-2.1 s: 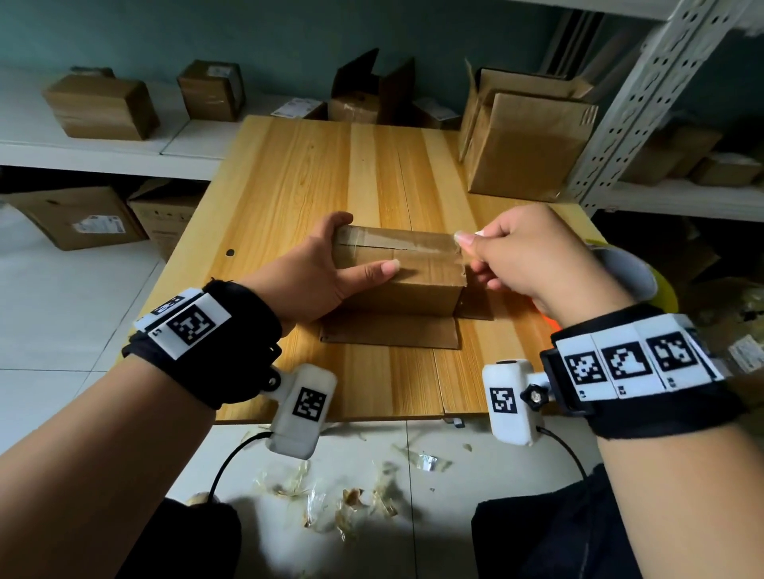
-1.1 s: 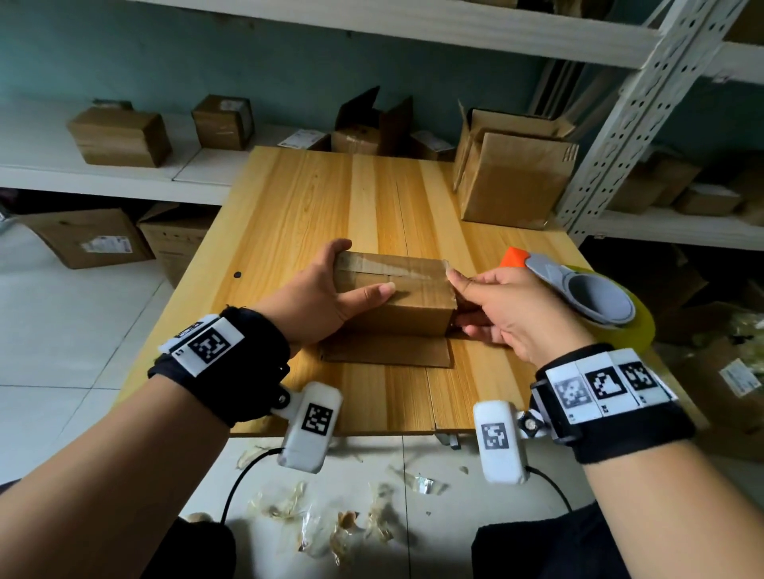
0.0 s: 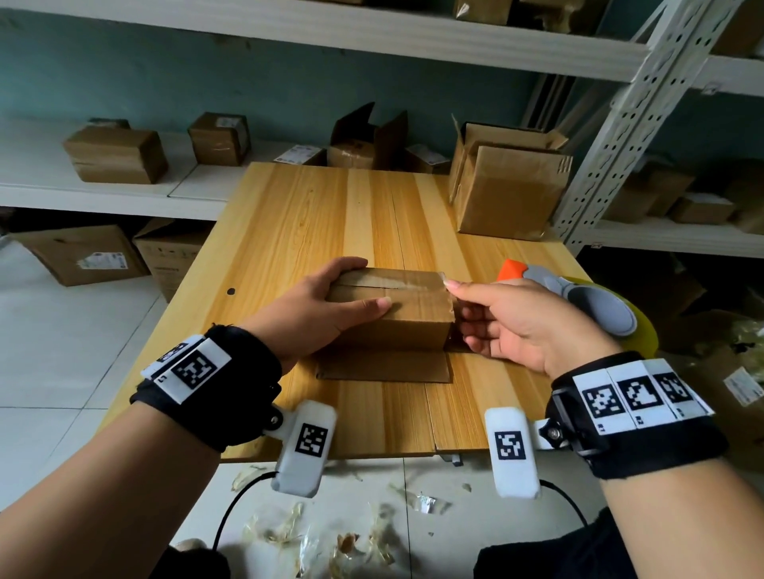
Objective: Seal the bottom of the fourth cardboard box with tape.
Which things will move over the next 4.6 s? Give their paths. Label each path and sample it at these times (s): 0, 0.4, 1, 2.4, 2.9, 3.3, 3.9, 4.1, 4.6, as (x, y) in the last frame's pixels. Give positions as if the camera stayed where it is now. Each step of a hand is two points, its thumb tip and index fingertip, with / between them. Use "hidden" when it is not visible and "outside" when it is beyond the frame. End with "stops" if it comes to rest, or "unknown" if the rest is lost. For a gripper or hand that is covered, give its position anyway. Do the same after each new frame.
small brown cardboard box: (388, 320) (389, 321) (389, 320) (389, 322) (388, 319) (387, 312) (385, 238) (384, 243) (385, 254)
long strip of clear tape: (392, 281) (406, 256) (405, 256) (394, 281) (390, 280) (382, 273) (385, 201) (383, 208) (384, 222)
left hand: (388, 295)/(374, 261) (392, 298)/(373, 261) (392, 299)/(368, 255) (395, 301)/(353, 250) (389, 300)/(359, 290) (390, 282)/(359, 274) (379, 215)/(331, 168) (365, 214)/(331, 183) (356, 214)/(344, 203)
right hand: (439, 282)/(449, 295) (450, 228)/(460, 250) (454, 229)/(469, 259) (446, 288)/(449, 299) (456, 297)/(453, 306) (426, 248)/(431, 280) (401, 200)/(460, 177) (404, 205)/(451, 181) (417, 210)/(438, 198)

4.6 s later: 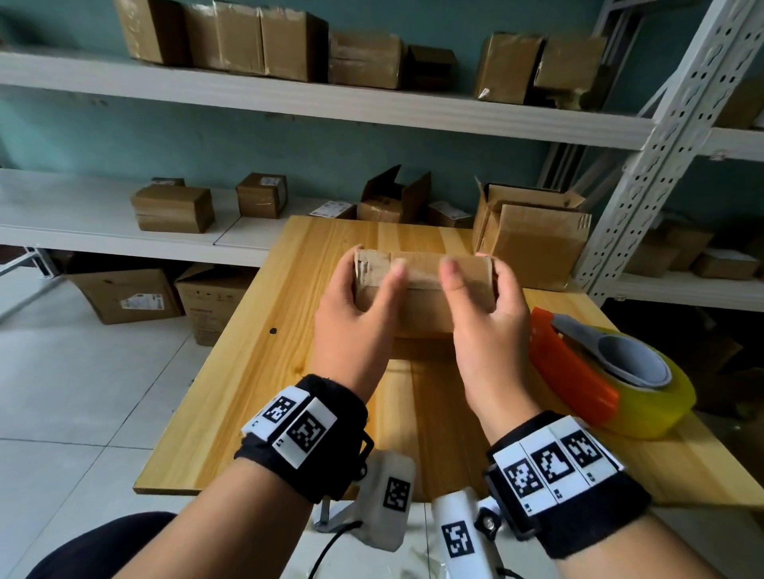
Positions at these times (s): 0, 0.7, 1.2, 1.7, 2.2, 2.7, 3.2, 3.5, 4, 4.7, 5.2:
small brown cardboard box: (424, 298) (419, 311) (422, 312) (427, 318) (424, 304) (408, 308) (405, 308) (412, 310) (416, 308) (432, 271) (431, 273)
long strip of clear tape: (424, 270) (420, 285) (423, 284) (427, 293) (421, 277) (407, 287) (406, 287) (414, 284) (417, 289) hidden hidden
left hand: (401, 263)/(387, 253) (354, 260)/(380, 261) (357, 257)/(385, 265) (404, 269)/(384, 272) (387, 251)/(395, 259) (342, 250)/(374, 268) (346, 251)/(371, 264) (406, 276)/(391, 280) (395, 269)/(389, 301) (377, 259)/(380, 275) (373, 269)/(373, 278)
right hand: (455, 260)/(471, 250) (454, 272)/(467, 259) (482, 278)/(466, 269) (462, 281)/(467, 274) (450, 260)/(463, 266) (439, 263)/(445, 272) (465, 261)/(454, 271) (448, 262)/(455, 271) (449, 272)/(453, 324) (482, 272)/(497, 264) (464, 279)/(481, 280)

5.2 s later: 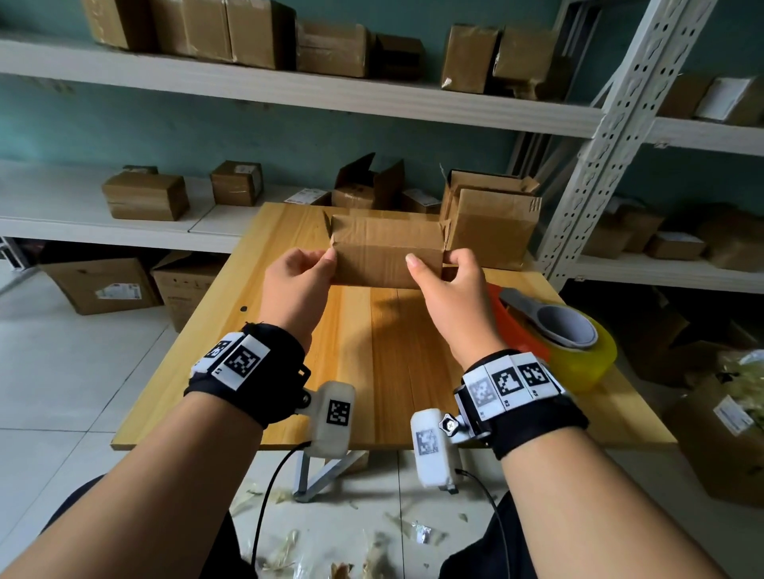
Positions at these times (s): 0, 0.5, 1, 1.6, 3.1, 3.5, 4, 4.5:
small brown cardboard box: (386, 249) (369, 270) (377, 257) (364, 287) (355, 291) stops
orange tape dispenser with tape roll: (557, 337) (557, 337) (557, 337) (557, 337) (523, 312) (484, 327) (463, 333) (454, 337)
left hand: (332, 247)/(333, 255) (318, 241)/(326, 253) (327, 244)/(328, 253) (329, 257)/(323, 261) (430, 300)/(441, 303) (437, 261)/(438, 288) (408, 299)/(416, 309) (403, 308)/(415, 314)
right hand: (415, 255)/(434, 257) (419, 237)/(425, 286) (436, 234)/(423, 243) (419, 249)/(412, 279) (505, 295)/(517, 290) (462, 310)/(485, 287) (452, 321)/(462, 294) (447, 325)/(458, 298)

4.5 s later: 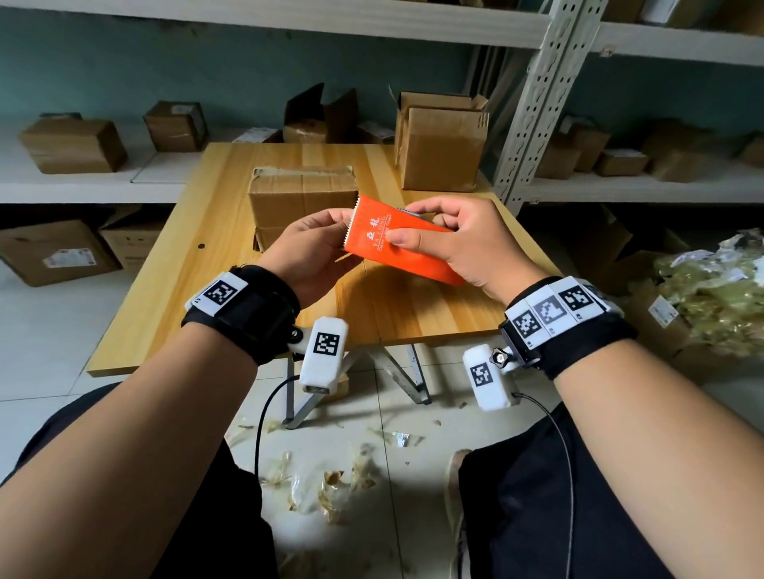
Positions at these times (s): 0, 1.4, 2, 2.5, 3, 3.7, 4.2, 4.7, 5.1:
orange tape dispenser with tape roll: (401, 240) (424, 257) (426, 264) (432, 241) (419, 227) (485, 229) stops
short strip of clear tape: hidden (330, 227) (331, 228) (349, 221) (367, 214) (337, 219) (333, 235) (340, 247) (332, 233)
left hand: (355, 224)/(367, 227) (292, 208)/(287, 209) (294, 210)/(283, 216) (317, 206)/(310, 207) (364, 222)/(354, 224) (324, 205)/(328, 209) (311, 217)/(317, 224) (325, 226)/(308, 234) (306, 215)/(306, 217)
right hand: (395, 231)/(407, 209) (418, 263)/(439, 257) (420, 277)/(452, 270) (423, 236)/(450, 245) (404, 216)/(437, 231) (400, 193)/(391, 193) (353, 227)/(343, 234) (354, 235)/(353, 244) (349, 243)/(353, 237)

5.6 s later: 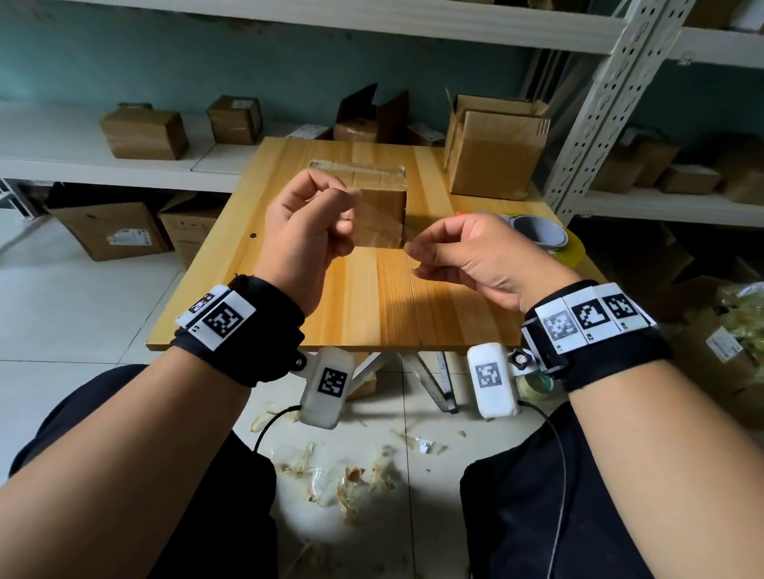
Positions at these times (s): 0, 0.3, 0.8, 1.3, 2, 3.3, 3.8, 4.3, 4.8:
small brown cardboard box: (364, 203) (364, 203) (364, 203) (352, 187) (347, 185) (372, 216) stops
short strip of clear tape: (381, 223) (379, 200) (374, 177) (357, 171) (358, 166) (374, 178) (381, 181) (382, 186) (376, 197)
left hand: (355, 197)/(343, 200) (347, 174)/(338, 180) (342, 166)/(334, 176) (334, 157)/(326, 166) (332, 156)/(326, 173) (340, 182)/(331, 172) (346, 167)/(339, 180) (344, 174)/(329, 175) (339, 184)/(318, 186)
right hand: (413, 252)/(411, 245) (418, 205)/(419, 198) (416, 172)/(413, 178) (392, 185)/(389, 187) (393, 165)/(390, 165) (420, 170)/(425, 157) (423, 173)/(426, 175) (424, 174)/(427, 171) (412, 180)/(434, 171)

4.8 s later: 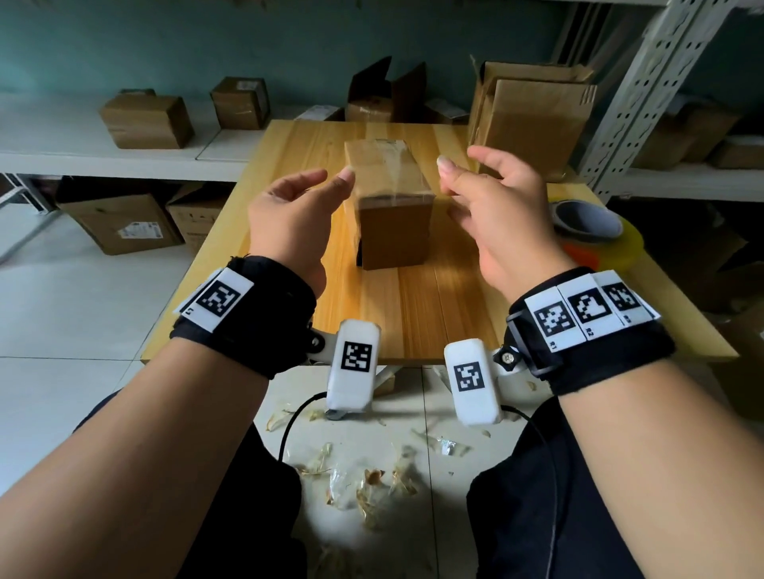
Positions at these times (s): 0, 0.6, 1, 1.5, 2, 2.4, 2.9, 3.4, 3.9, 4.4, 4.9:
short strip of clear tape: (396, 184) (396, 188) (395, 191) (394, 194) (394, 198) (395, 198) (388, 200) (385, 207) (391, 205) (389, 205) (398, 203)
left hand: (352, 170)/(329, 174) (354, 174)/(334, 183) (353, 177)/(334, 182) (348, 186)/(334, 191) (357, 201)/(348, 204) (366, 199)/(347, 229) (348, 196)/(351, 198) (349, 185)/(340, 211) (364, 194)/(350, 209) (359, 187)/(360, 215) (368, 190)/(371, 215)
right hand: (439, 162)/(464, 151) (441, 175)/(462, 162) (439, 174)/(457, 165) (437, 182)/(455, 172) (437, 197)/(433, 176) (438, 217)/(431, 197) (427, 213)/(428, 196) (433, 187)/(440, 212) (430, 191)/(433, 219) (425, 200)/(424, 228) (433, 203)/(431, 218)

